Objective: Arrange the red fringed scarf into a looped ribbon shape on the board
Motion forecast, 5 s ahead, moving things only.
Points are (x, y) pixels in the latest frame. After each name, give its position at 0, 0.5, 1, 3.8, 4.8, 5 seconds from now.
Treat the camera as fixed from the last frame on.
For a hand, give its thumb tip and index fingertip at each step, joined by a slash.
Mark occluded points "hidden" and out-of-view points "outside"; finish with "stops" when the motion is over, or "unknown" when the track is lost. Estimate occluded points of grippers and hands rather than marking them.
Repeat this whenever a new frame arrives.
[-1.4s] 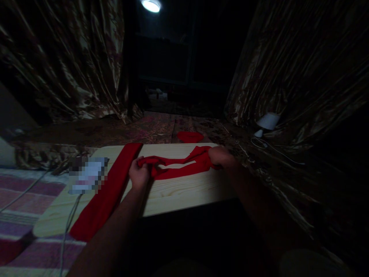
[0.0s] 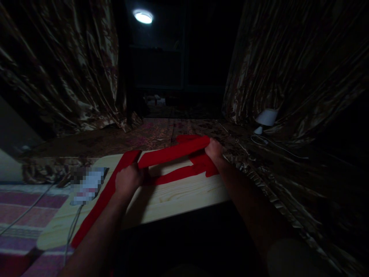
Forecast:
red fringed scarf: (180, 154) (176, 155) (169, 156) (180, 168) (178, 174) (178, 177)
left hand: (145, 170)/(141, 173) (154, 159)/(156, 166) (149, 160)/(150, 153) (149, 154)/(149, 150) (164, 164)/(158, 156) (164, 165)/(158, 157)

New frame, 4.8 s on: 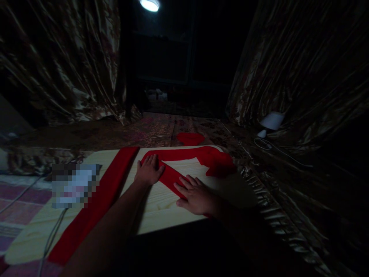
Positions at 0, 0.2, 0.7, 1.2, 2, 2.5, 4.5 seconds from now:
red fringed scarf: (179, 177) (178, 180) (182, 179) (185, 181) (184, 183) hidden (189, 179)
right hand: (176, 200)/(175, 183) (181, 178)/(180, 170) (182, 161)/(188, 145) (200, 152)/(200, 146) (204, 156)/(205, 155) unknown

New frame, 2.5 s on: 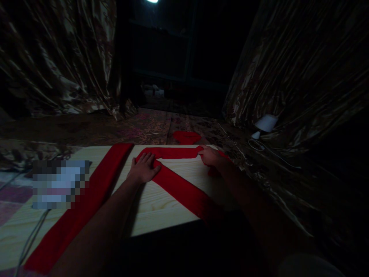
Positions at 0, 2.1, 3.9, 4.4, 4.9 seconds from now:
red fringed scarf: hidden (185, 178) (172, 184) (176, 186) (172, 187)

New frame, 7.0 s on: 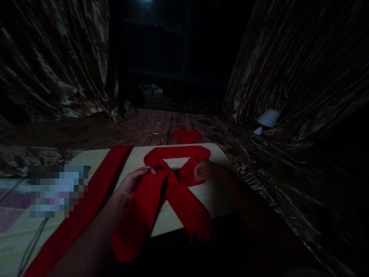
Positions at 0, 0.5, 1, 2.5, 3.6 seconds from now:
red fringed scarf: (170, 189) (172, 189) (176, 190) (175, 187) (177, 186)
right hand: (196, 178)/(196, 177) (203, 186)/(203, 185) (206, 178)/(206, 177) (196, 186)/(184, 184) (202, 153)/(197, 147)

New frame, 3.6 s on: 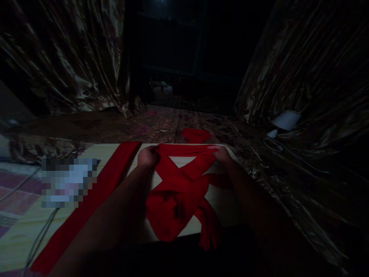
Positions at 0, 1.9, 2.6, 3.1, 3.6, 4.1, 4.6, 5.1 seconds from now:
left hand: (156, 154)/(157, 148) (167, 165)/(170, 165) (168, 166)/(169, 168) (167, 168)/(170, 167) (169, 168)/(170, 167) (169, 168)/(169, 163) (170, 166)/(167, 154) (171, 159)/(167, 146)
right hand: (211, 154)/(206, 148) (202, 230)/(201, 218) (174, 218)/(170, 215) (182, 178)/(176, 177) unknown

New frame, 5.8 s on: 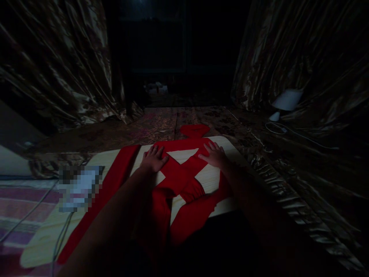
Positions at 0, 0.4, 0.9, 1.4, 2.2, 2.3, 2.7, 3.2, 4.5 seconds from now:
right hand: (199, 155)/(205, 144) (199, 155)/(205, 144) (200, 155)/(205, 144) (201, 156)/(199, 150) (201, 156)/(199, 150) (201, 156)/(199, 150) (200, 156)/(199, 150) (192, 172)/(195, 174) (206, 237)/(199, 229)

